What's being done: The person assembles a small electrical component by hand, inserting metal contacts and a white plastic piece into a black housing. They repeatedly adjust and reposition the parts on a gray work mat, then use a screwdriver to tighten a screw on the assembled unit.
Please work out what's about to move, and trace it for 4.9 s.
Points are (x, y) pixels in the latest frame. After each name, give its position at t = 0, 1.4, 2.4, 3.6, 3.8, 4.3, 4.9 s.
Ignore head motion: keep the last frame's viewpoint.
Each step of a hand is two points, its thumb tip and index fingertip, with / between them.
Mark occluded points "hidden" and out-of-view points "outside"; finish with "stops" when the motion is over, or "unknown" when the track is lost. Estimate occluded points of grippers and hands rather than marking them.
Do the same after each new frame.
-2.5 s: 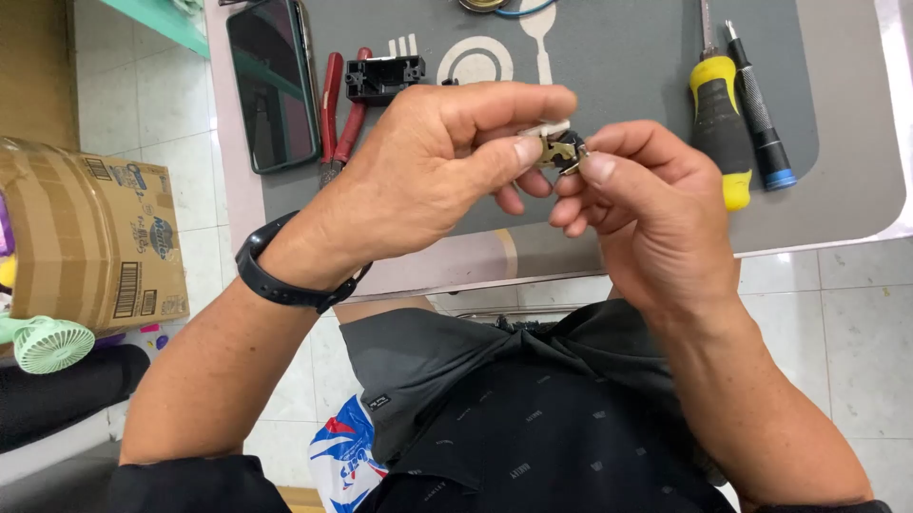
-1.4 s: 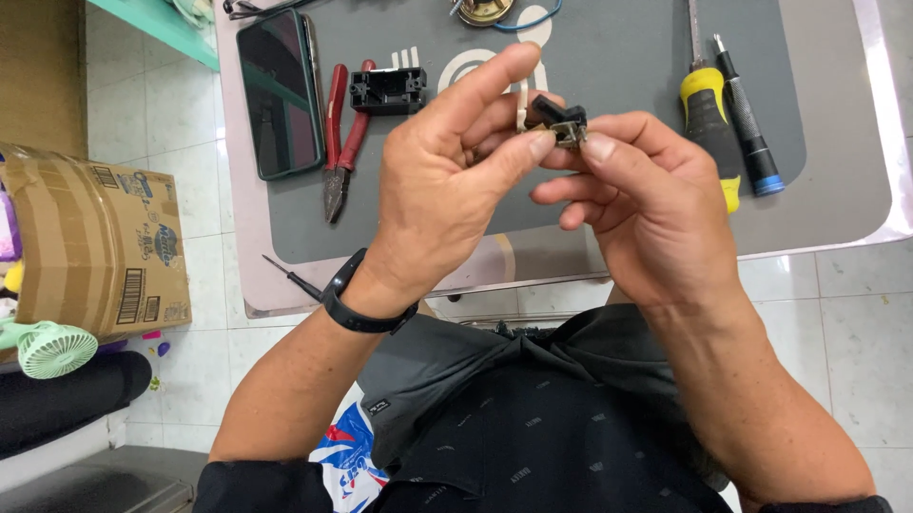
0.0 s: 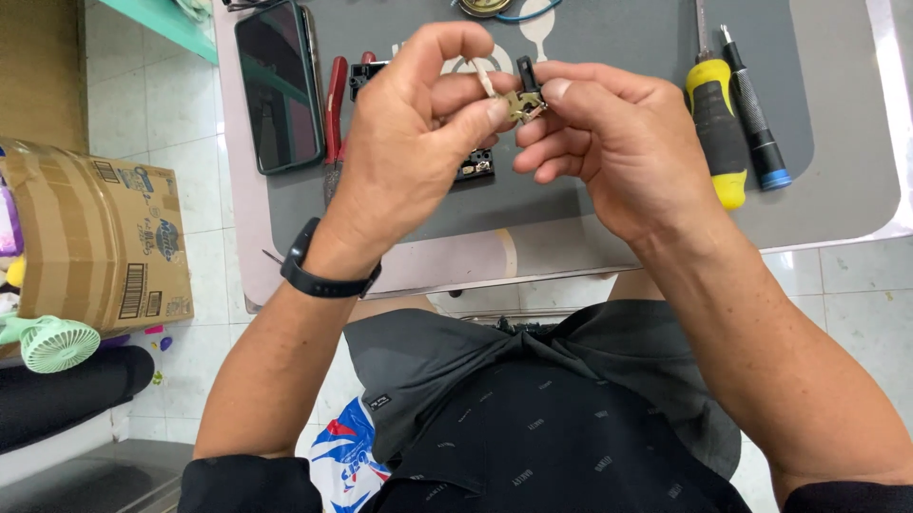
metal switch mechanism with black lever and white toggle: (524, 100) (472, 120) (477, 115) (460, 128) (455, 139) (421, 158) (414, 153)
left hand: (499, 110)/(490, 55) (452, 146)/(452, 170) (450, 135)/(470, 139) (434, 150)/(467, 139) (431, 159)/(463, 149) (389, 162)/(425, 137) (389, 163)/(408, 151)
right hand: (549, 90)/(527, 75) (502, 123)/(468, 76) (506, 125)/(469, 86) (483, 132)/(453, 98) (487, 145)/(445, 123) (456, 159)/(425, 135) (442, 160)/(430, 133)

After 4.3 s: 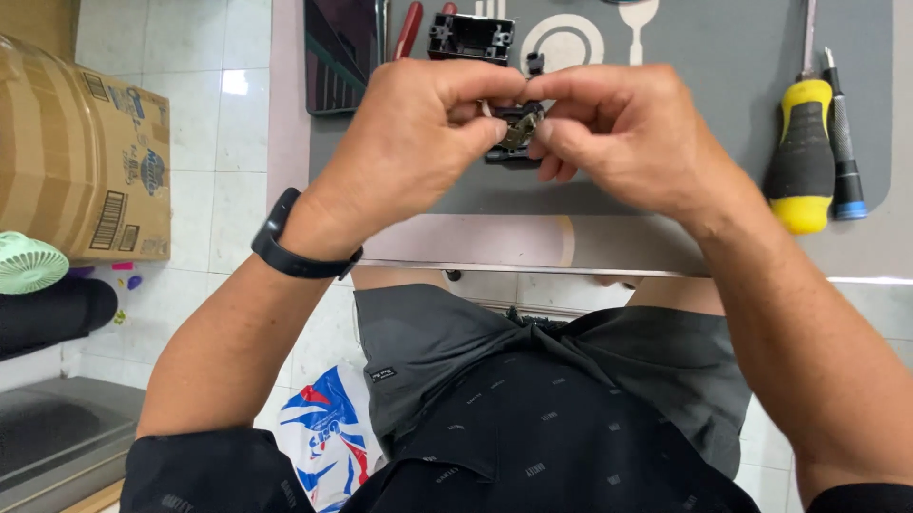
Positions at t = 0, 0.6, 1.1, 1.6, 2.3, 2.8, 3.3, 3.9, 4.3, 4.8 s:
metal switch mechanism with black lever and white toggle: (516, 124) (512, 118) (517, 113) (506, 122) (509, 133) (499, 125) (512, 92) (517, 96) (523, 92) (533, 116)
left hand: (487, 122)/(532, 102) (488, 123)/(516, 113) (500, 123)/(515, 110) (500, 131)/(511, 117) (488, 138)/(517, 124) (490, 136)/(508, 121) (488, 108)/(489, 58) (499, 124)/(509, 33) (530, 117)/(541, 60) (536, 124)/(529, 140)
right hand: (549, 133)/(521, 101) (534, 131)/(527, 100) (534, 90)/(522, 114) (537, 117)/(513, 110) (534, 132)/(519, 134) (534, 120)/(511, 130) (538, 83)/(530, 74) (539, 87)/(523, 80) (549, 101)/(535, 71) (547, 142)/(543, 84)

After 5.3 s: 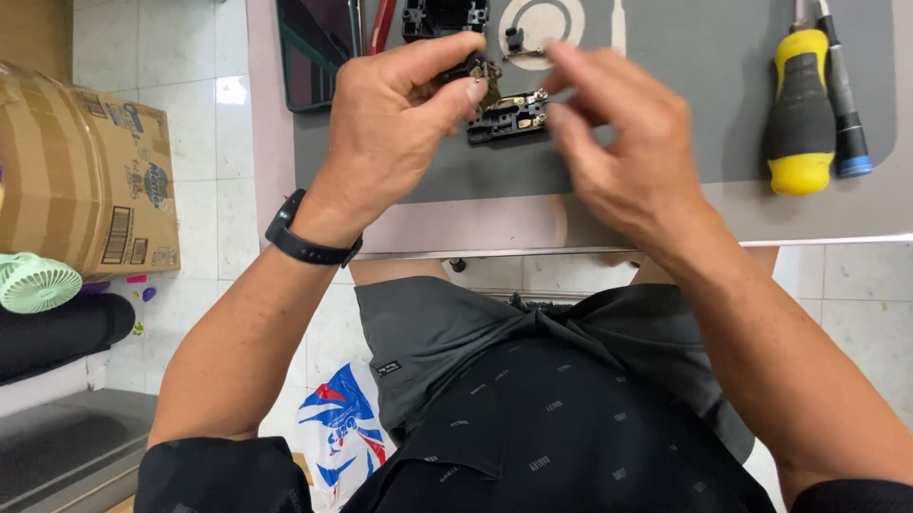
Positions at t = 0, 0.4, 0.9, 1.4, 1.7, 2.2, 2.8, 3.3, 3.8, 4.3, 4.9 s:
metal switch mechanism with black lever and white toggle: (476, 78) (495, 110) (506, 118) (510, 121) (514, 124) (512, 110) (505, 105) (504, 109) (509, 101) (504, 95) (502, 108)
black housing base with brass contacts: (508, 118) (516, 117) (525, 117) (532, 120) (537, 120) (526, 124) (498, 120) stops
left hand: (477, 83)/(481, 42) (492, 114)/(500, 91) (495, 117)/(506, 100) (504, 124)/(511, 99) (507, 134)/(517, 118) (503, 114)/(504, 88) (505, 118)/(512, 95) (483, 148)/(488, 68) (474, 123)/(465, 82) (462, 112)/(450, 64) (478, 129)/(453, 87)
right hand: (558, 101)/(542, 45) (537, 139)/(531, 85) (539, 124)/(534, 94) (543, 126)/(538, 102) (545, 126)/(543, 105) (536, 118)/(534, 96) (519, 104)/(511, 87) (521, 95)/(525, 79) (531, 84)/(533, 71) (532, 87)/(537, 72) (532, 84)/(526, 96)

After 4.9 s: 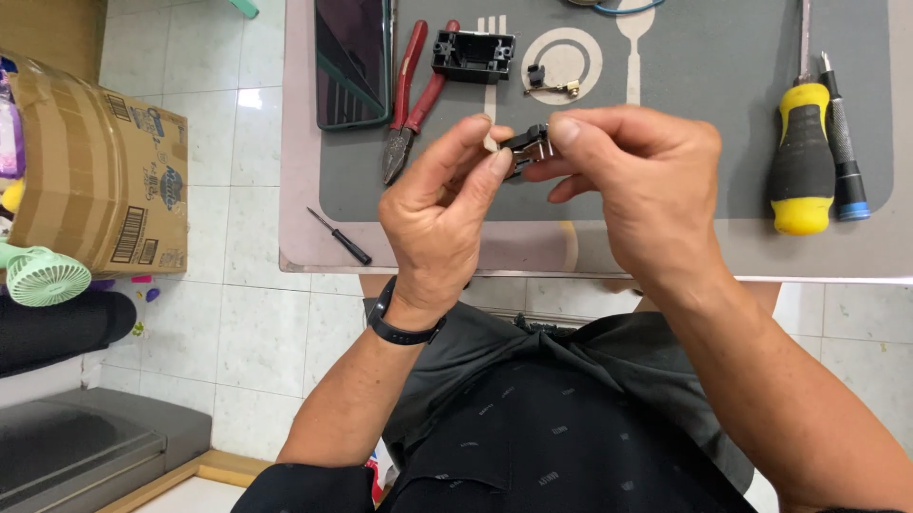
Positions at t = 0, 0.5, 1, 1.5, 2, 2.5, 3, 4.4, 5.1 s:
metal switch mechanism with black lever and white toggle: (528, 144) (519, 153) (530, 182) (513, 153) (512, 154) (504, 158) (505, 152) (525, 156) (511, 145)
left hand: (505, 161)/(484, 122) (498, 179)/(486, 152) (509, 208)/(493, 183) (485, 172)/(466, 126) (476, 170)/(460, 128) (470, 176)/(457, 142) (479, 170)/(467, 141) (517, 174)/(497, 123) (510, 156)/(513, 137)
right hand: (557, 125)/(550, 134) (551, 127)/(535, 139) (542, 188)/(554, 156) (559, 155)/(533, 137) (540, 161)/(535, 145) (532, 160)/(527, 135) (539, 155)/(531, 136) (548, 134)/(520, 156) (513, 167)/(531, 116)

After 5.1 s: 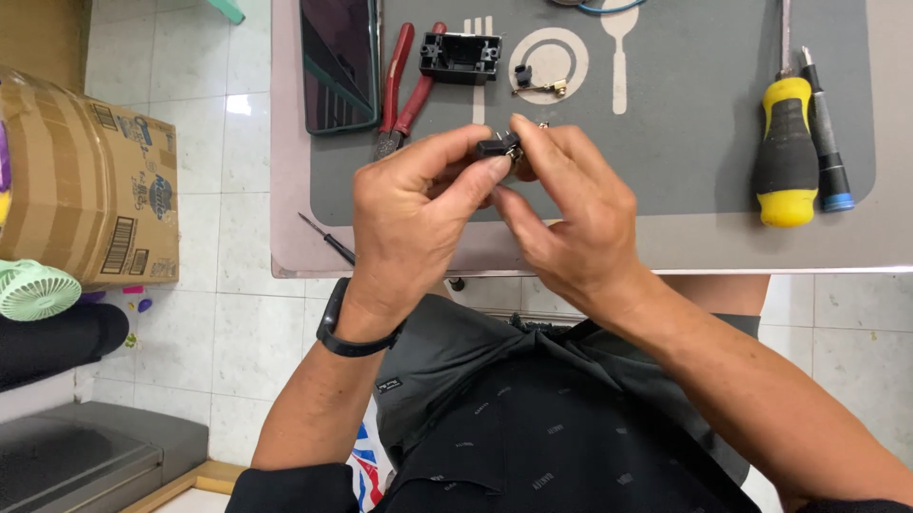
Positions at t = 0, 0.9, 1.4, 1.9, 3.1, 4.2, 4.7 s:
metal switch mechanism with black lever and white toggle: (499, 148) (516, 141) (516, 137) (510, 144) (526, 151) stops
black housing base with brass contacts: (538, 128) (538, 128) (538, 128) (538, 128) (546, 153) (531, 154) (527, 157)
left hand: (499, 160)/(501, 140) (508, 133)/(498, 170) (502, 126)/(526, 122) (514, 146)/(523, 138) (517, 151)/(531, 152) (520, 146)/(525, 141) (512, 141)/(522, 139)
right hand: (503, 170)/(519, 120) (511, 142)/(527, 110) (508, 144)/(527, 114) (620, 156)/(627, 140) (547, 171)/(554, 141) (545, 177)/(574, 162) (556, 173)/(578, 165)

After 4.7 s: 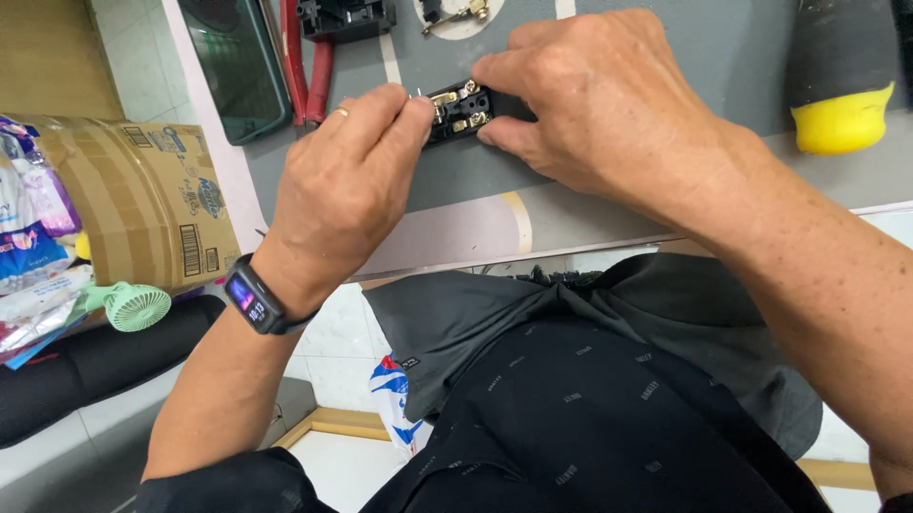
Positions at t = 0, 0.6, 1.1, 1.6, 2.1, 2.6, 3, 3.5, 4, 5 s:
metal switch mechanism with black lever and white toggle: (425, 108) (428, 109) (427, 111) (420, 112) (417, 124) (404, 134) (396, 137) (395, 131) (407, 128) (435, 118)
black housing base with brass contacts: (455, 111) (455, 113) (463, 117) (463, 117) (463, 117) (444, 137) (443, 142) (443, 138) (447, 138) (466, 132)
left hand: (406, 109)/(419, 102) (418, 114)/(426, 100) (416, 121)/(419, 99) (396, 128)/(403, 97) (381, 138)/(392, 140) (395, 141)/(382, 122) (377, 142)/(385, 126) (379, 149)/(379, 154) (415, 160)/(400, 138) (430, 142)/(407, 150)
right hand: (493, 124)/(519, 107) (499, 123)/(517, 102) (499, 125)/(451, 57) (442, 106)/(436, 70) (447, 125)/(436, 99) (431, 133)/(401, 107) (419, 131)/(399, 119) (415, 130)/(411, 119) (421, 124)/(403, 112) (439, 118)/(432, 109)

